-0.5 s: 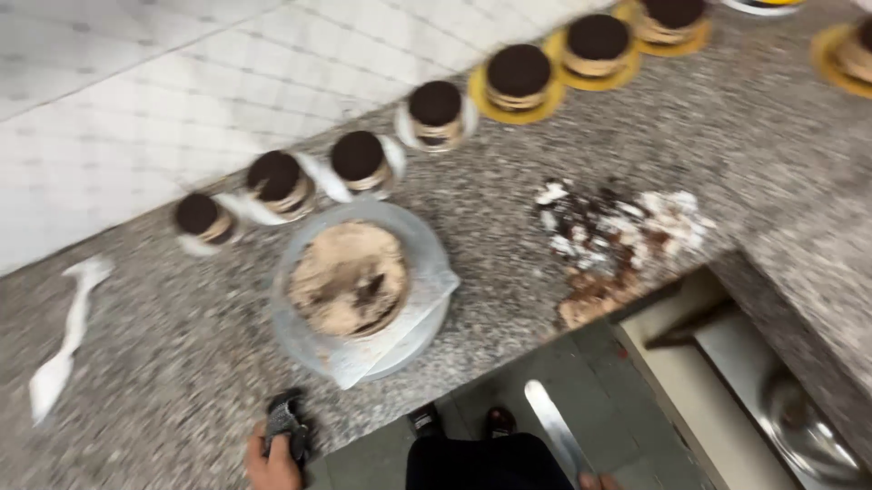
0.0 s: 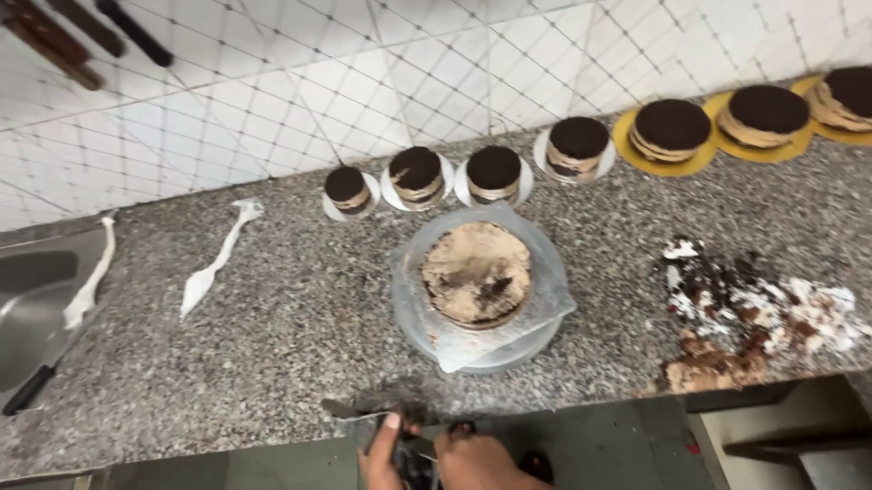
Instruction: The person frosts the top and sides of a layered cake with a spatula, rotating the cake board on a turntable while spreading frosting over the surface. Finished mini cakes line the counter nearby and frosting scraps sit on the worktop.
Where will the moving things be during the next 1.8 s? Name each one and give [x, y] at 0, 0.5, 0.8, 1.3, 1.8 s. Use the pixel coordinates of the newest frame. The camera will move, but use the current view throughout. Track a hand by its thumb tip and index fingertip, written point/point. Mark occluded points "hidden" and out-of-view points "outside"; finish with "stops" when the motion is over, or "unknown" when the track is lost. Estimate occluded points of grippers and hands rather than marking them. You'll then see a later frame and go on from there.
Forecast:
metal frosting spatula with dark handle: [420, 440] [465, 383] [499, 340] [474, 209] [469, 244]
dark grey cloth: [409, 456] [254, 360] [351, 310] [360, 305] [357, 305]
left hand: [392, 419]/[392, 408] [275, 345]/[252, 340] [364, 321]/[333, 306] [371, 317]/[348, 301] [368, 317]/[346, 300]

